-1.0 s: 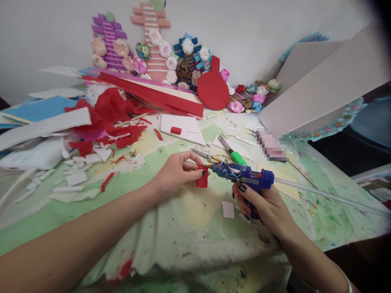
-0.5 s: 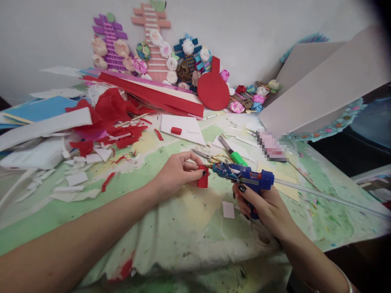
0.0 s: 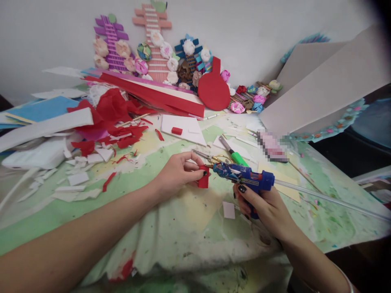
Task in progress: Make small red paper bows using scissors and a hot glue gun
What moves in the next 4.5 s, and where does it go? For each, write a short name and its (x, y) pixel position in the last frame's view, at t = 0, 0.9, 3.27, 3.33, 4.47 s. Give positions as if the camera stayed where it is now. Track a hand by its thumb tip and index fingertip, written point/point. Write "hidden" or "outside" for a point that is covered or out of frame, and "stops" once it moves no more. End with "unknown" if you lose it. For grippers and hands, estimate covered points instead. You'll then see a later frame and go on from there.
blue hot glue gun: (248, 178) (248, 179) (343, 191) (344, 191) (360, 200)
left hand: (207, 173)/(202, 168) (207, 174)/(203, 168) (203, 178)/(207, 161) (204, 179)/(209, 160) (208, 182)/(209, 162)
right hand: (239, 186)/(248, 212) (238, 186)/(247, 210) (329, 181)/(326, 176) (321, 178)/(317, 173) (210, 169)/(207, 176)

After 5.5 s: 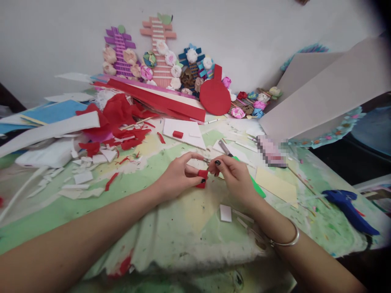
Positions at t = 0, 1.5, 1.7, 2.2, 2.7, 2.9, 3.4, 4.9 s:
small red paper-wrapped block: (202, 178) (207, 166) (208, 163) (211, 159) (187, 126) stops
small white foam rectangle: (194, 133) (194, 133) (194, 133) (194, 133) (192, 136) (192, 137) (191, 138) (190, 171)
left hand: (204, 180)/(204, 161) (191, 155)/(187, 148) (180, 144)/(176, 140) (109, 93)/(96, 89) (133, 114)/(124, 111) (154, 123)/(148, 123) (178, 150)/(175, 150) (26, 173)/outside
right hand: (217, 161)/(212, 170) (210, 168)/(208, 158) (212, 166)/(211, 159) (213, 165)/(212, 154) (191, 128)/(193, 126) (189, 123)/(192, 122) (194, 133)/(196, 131) (194, 176)/(191, 174)

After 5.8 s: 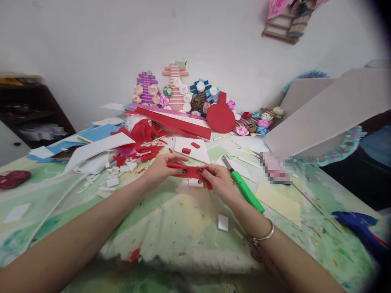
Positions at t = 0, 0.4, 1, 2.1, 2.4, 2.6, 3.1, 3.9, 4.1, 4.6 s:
ragged red paper strip: (191, 173) (190, 168) (201, 160) (175, 170) (173, 190) (176, 190) (183, 192) (191, 192) stops
small white foam rectangle: (195, 183) (195, 183) (195, 183) (196, 183) (201, 183) (206, 171) (204, 163) (194, 172) stops
left hand: (188, 169)/(188, 161) (180, 154)/(180, 163) (134, 131)/(132, 129) (182, 162)/(183, 155) (187, 169)/(186, 167) (186, 176)/(189, 169) (192, 177)/(190, 170) (197, 175)/(199, 172) stops
right hand: (201, 171)/(199, 177) (201, 167)/(203, 178) (211, 160)/(214, 170) (197, 183)/(194, 178) (199, 185)/(196, 181) (204, 174)/(203, 169) (203, 169)/(200, 158) (196, 175)/(193, 168) (196, 175)/(192, 169) (199, 173)/(199, 165)

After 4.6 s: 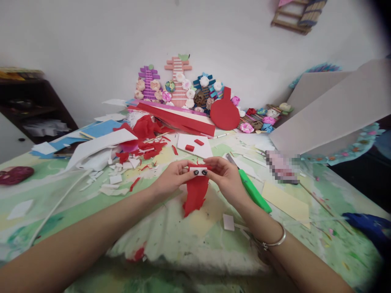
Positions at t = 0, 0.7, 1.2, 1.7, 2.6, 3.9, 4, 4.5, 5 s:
ragged red paper strip: (196, 191) (194, 190) (190, 189) (189, 189) (186, 188) (185, 187) stops
gold-handled scissors: hidden hidden (221, 177) (220, 175) (230, 164) (216, 178) stops
left hand: (202, 173)/(203, 172) (203, 171)/(200, 176) (197, 169)/(196, 172) (197, 169)/(197, 172) (195, 169)/(197, 171) stops
right hand: (204, 171)/(204, 162) (203, 172)/(204, 164) (225, 178)/(226, 176) (223, 178)/(223, 174) (219, 165)/(221, 166) (206, 189)/(207, 181) (206, 189)/(208, 181) (208, 191)/(207, 180) (208, 191)/(212, 185)

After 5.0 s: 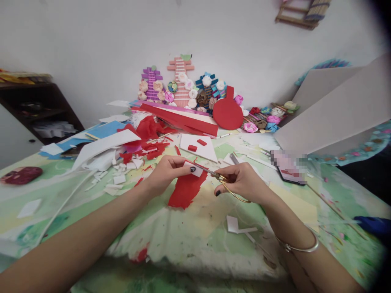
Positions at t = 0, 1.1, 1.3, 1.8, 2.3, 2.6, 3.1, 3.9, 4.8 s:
right hand: (211, 192)/(215, 186) (211, 192)/(213, 183) (211, 189)/(213, 180) (210, 190)/(210, 181) (209, 190)/(213, 185) (210, 191)/(220, 188) (211, 192)/(224, 190) (210, 193)/(217, 188) (211, 191)/(213, 183)

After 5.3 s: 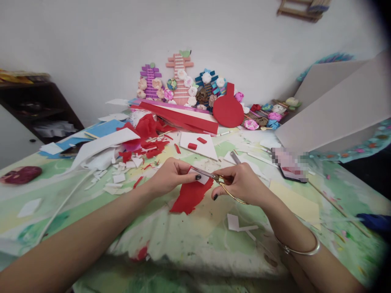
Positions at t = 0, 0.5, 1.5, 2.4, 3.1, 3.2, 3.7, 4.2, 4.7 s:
ragged red paper strip: (191, 195) (191, 195) (192, 186) (197, 195) (197, 199) (197, 198) (199, 198) stops
small white foam rectangle: (200, 176) (201, 177) (195, 165) (200, 169) stops
left hand: (202, 176)/(193, 184) (202, 178)/(194, 185) (198, 165)/(199, 169) (202, 171)/(204, 174) (203, 173)/(206, 175) (203, 173)/(205, 176) (203, 173)/(205, 174) (203, 174)/(205, 175) (201, 173)/(204, 169)
right hand: (208, 194)/(217, 189) (206, 197)/(212, 187) (220, 161)/(214, 160) (206, 174)/(209, 175) (206, 176)/(209, 174) (206, 174)/(210, 175) (207, 172)/(210, 173) (207, 172)/(210, 173) (208, 172)/(210, 170)

